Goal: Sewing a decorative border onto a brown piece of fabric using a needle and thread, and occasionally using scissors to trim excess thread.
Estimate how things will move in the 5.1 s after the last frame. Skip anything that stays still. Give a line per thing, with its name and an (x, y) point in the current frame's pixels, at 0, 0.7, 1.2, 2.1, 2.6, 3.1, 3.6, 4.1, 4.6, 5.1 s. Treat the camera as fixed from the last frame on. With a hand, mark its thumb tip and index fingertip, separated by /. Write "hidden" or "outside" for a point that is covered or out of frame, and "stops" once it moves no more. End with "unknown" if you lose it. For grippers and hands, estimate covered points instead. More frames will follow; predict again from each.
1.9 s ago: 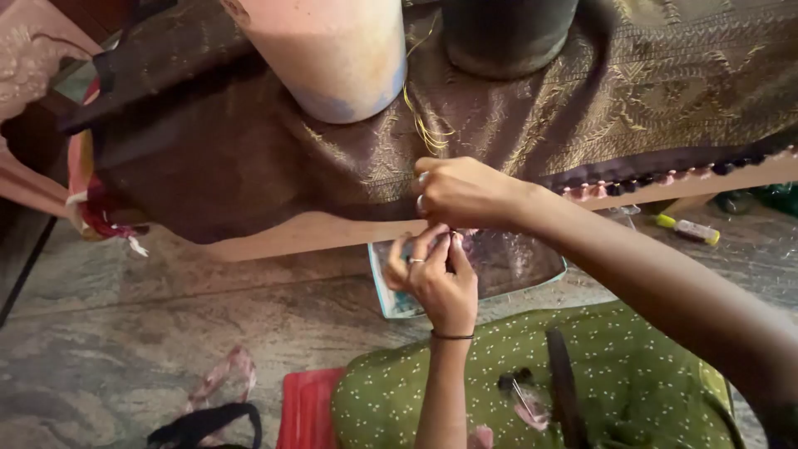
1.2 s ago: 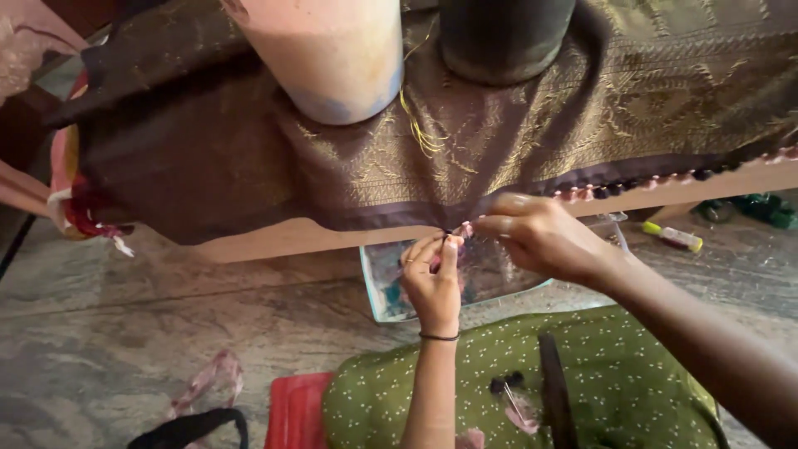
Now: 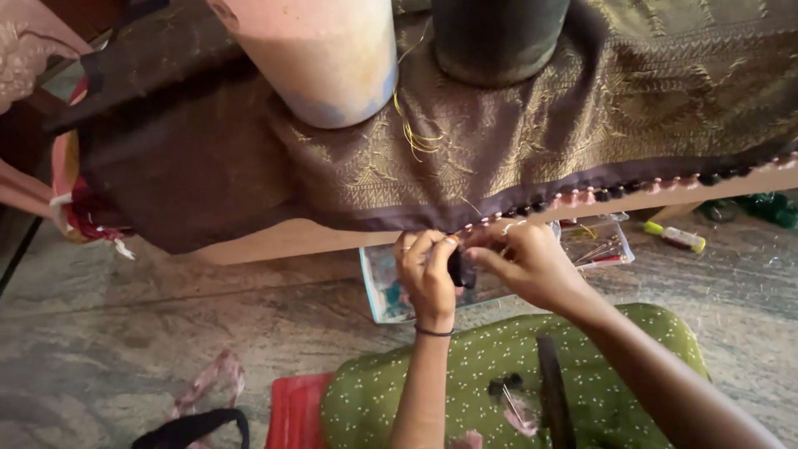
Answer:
black thread bundle with needle: (460, 267) (450, 274) (445, 272) (442, 268) (445, 274) (448, 267) (451, 260) (458, 270) (455, 252) (451, 263)
gold thread strand: (469, 210) (435, 234) (434, 236) (441, 222) (426, 228) (428, 220) (447, 242) (450, 236) (450, 233) (438, 239)
left hand: (448, 241)/(449, 246) (446, 248)/(447, 248) (441, 248)/(444, 252) (455, 262)/(450, 250) (442, 249)/(447, 246) (441, 248)/(437, 242) (430, 233)/(426, 238) (447, 243)/(449, 238) (440, 239)/(438, 238) (421, 234)/(421, 238)
right hand: (476, 244)/(472, 240) (463, 245)/(459, 242) (462, 244)/(459, 235) (458, 239)/(455, 239) (457, 258)/(458, 257) (451, 256)/(448, 240) (469, 248)/(471, 245) (467, 237)/(466, 225) (464, 237)/(463, 226) (471, 237)/(474, 234)

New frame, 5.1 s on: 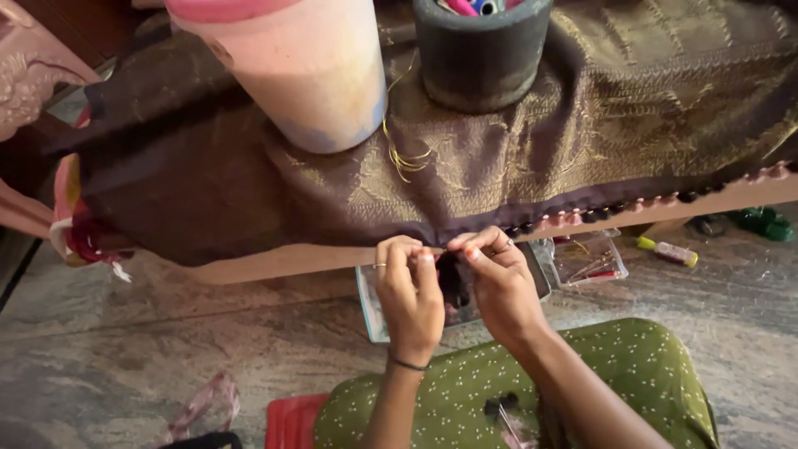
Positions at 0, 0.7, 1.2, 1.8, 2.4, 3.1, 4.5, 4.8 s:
black-handled scissors: hidden hidden outside (558, 337) (538, 329) (593, 280) (562, 270) (609, 317)
black thread bundle with needle: (451, 277) (465, 275) (459, 254) (434, 253) (437, 254) (462, 305) (458, 299) (452, 292)
left hand: (422, 249)/(421, 253) (428, 241)/(442, 231) (453, 245)/(450, 247) (422, 258)/(426, 258) (429, 262)/(431, 266) (455, 260)/(466, 264) (451, 265)/(464, 268) (441, 270)/(455, 271)
right hand: (470, 251)/(473, 247) (481, 262)/(480, 262) outside (604, 393)/(597, 379) (571, 375)/(576, 376) (642, 333)/(652, 317) (597, 317)/(603, 293) (614, 356)/(631, 344)

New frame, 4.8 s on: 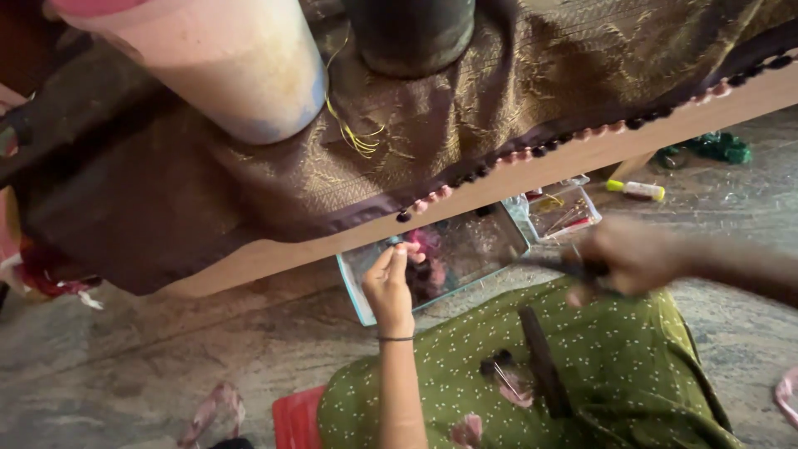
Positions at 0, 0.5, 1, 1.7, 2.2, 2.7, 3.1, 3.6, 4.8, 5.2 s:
black thread bundle with needle: (415, 268) (413, 288) (454, 342) (467, 287) (417, 260) (433, 286) (429, 288) (403, 281) hidden (390, 269)
left hand: (401, 248)/(415, 247) (394, 265)/(411, 264) (380, 265)/(372, 276) (384, 237)/(389, 226) (399, 232)/(401, 231) (407, 231)/(417, 226) (373, 235)/(377, 246) (372, 241)/(379, 252) (357, 239)/(364, 242) (376, 237)/(388, 224)
right hand: (572, 301)/(587, 287) (448, 332)/(441, 280) (489, 389)/(471, 347) (463, 276)/(457, 273) (427, 226)/(428, 222) (444, 262)/(438, 257) (410, 260)/(406, 255) (393, 254)/(388, 247) (385, 252)/(380, 243) (375, 217)/(373, 210)

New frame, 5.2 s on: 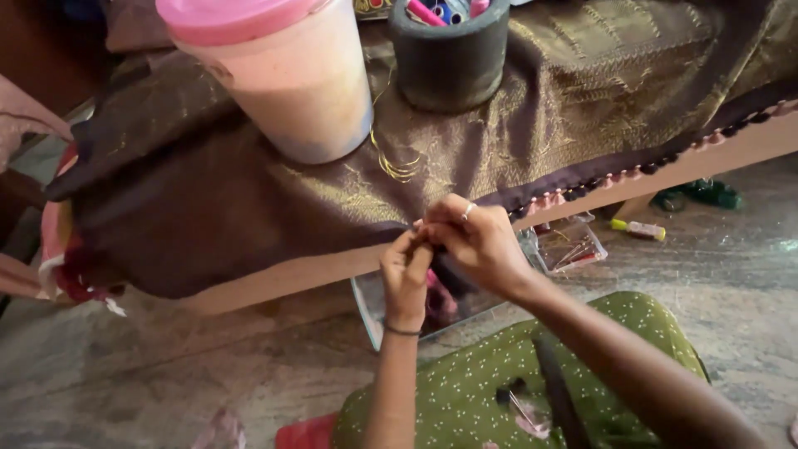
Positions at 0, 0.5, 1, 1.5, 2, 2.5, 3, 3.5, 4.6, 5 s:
dark brown comb: (559, 392) (559, 392) (559, 392) (559, 392) (559, 376) (559, 367) (545, 318) (492, 258) (524, 375) (535, 414)
black thread bundle with needle: (446, 271) (445, 269) (441, 200) (442, 278) (442, 280) (439, 269) (436, 269) (437, 269) (432, 276) (433, 286)
left hand: (428, 244)/(440, 232) (428, 244)/(443, 235) (443, 243)/(451, 233) (435, 254)/(425, 262) (432, 256)/(428, 245) (430, 241)/(438, 250) (427, 239)/(436, 246) (425, 237)/(433, 244) (426, 259)/(436, 258) (427, 261)/(432, 256)
right hand: (436, 223)/(433, 217) (435, 195)/(433, 197) (454, 109)/(453, 110) (458, 333)/(459, 328) (441, 253)/(435, 261) (546, 356)/(567, 323) (547, 330)/(546, 321) (510, 263)/(477, 267) (470, 299)/(466, 286) (429, 263)/(419, 271)

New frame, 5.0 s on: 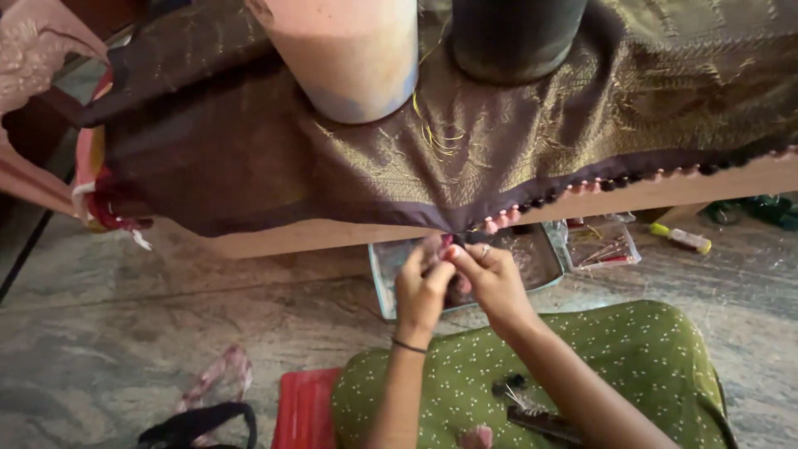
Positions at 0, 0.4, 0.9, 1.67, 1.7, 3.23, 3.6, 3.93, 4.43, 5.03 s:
black thread bundle with needle: (454, 277) (447, 286) (445, 275) (453, 278) (453, 278) (455, 258) (451, 270) (450, 270) (445, 272) (442, 275)
gold thread strand: hidden hidden hidden (424, 142) (424, 142) hidden hidden hidden hidden (453, 240)
left hand: (451, 250)/(456, 245) (448, 253)/(445, 257) (451, 240)/(459, 250) (455, 247)/(454, 252) (455, 247)/(455, 253) (453, 242)/(453, 241) (451, 244)/(452, 246) (450, 246)/(450, 246) (449, 246)/(448, 250) (447, 245)/(458, 243)
right hand: (452, 252)/(441, 259) (457, 251)/(451, 252) (455, 254)/(455, 269) (445, 147)/(447, 137) (441, 151)/(445, 140) unknown

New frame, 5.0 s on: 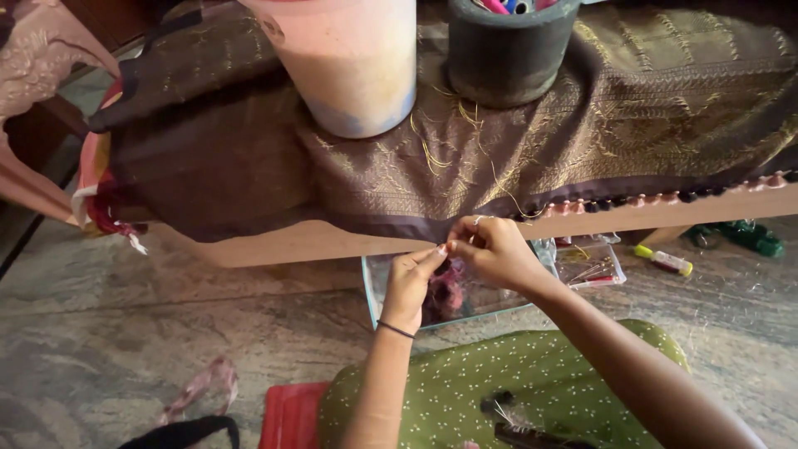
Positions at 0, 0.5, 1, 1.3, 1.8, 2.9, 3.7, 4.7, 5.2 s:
gold thread strand: (448, 247) (444, 246) (440, 245) (450, 251) hidden (451, 245) (478, 259) (453, 241) (444, 244)
left hand: (442, 251)/(453, 251) (456, 254)/(458, 253) (441, 252)/(448, 248) (446, 253)/(455, 253) (446, 257)/(441, 254) (437, 255)/(451, 259) (427, 254)/(433, 248) (442, 252)/(446, 252) (439, 254)/(439, 252)
right hand: (452, 245)/(453, 243) (427, 239)/(432, 236) (462, 250)/(452, 242) (464, 259)/(456, 248) (416, 240)/(427, 231) (468, 255)/(460, 245) (512, 272)/(507, 265) (481, 249)/(457, 237) (452, 243)/(450, 238)

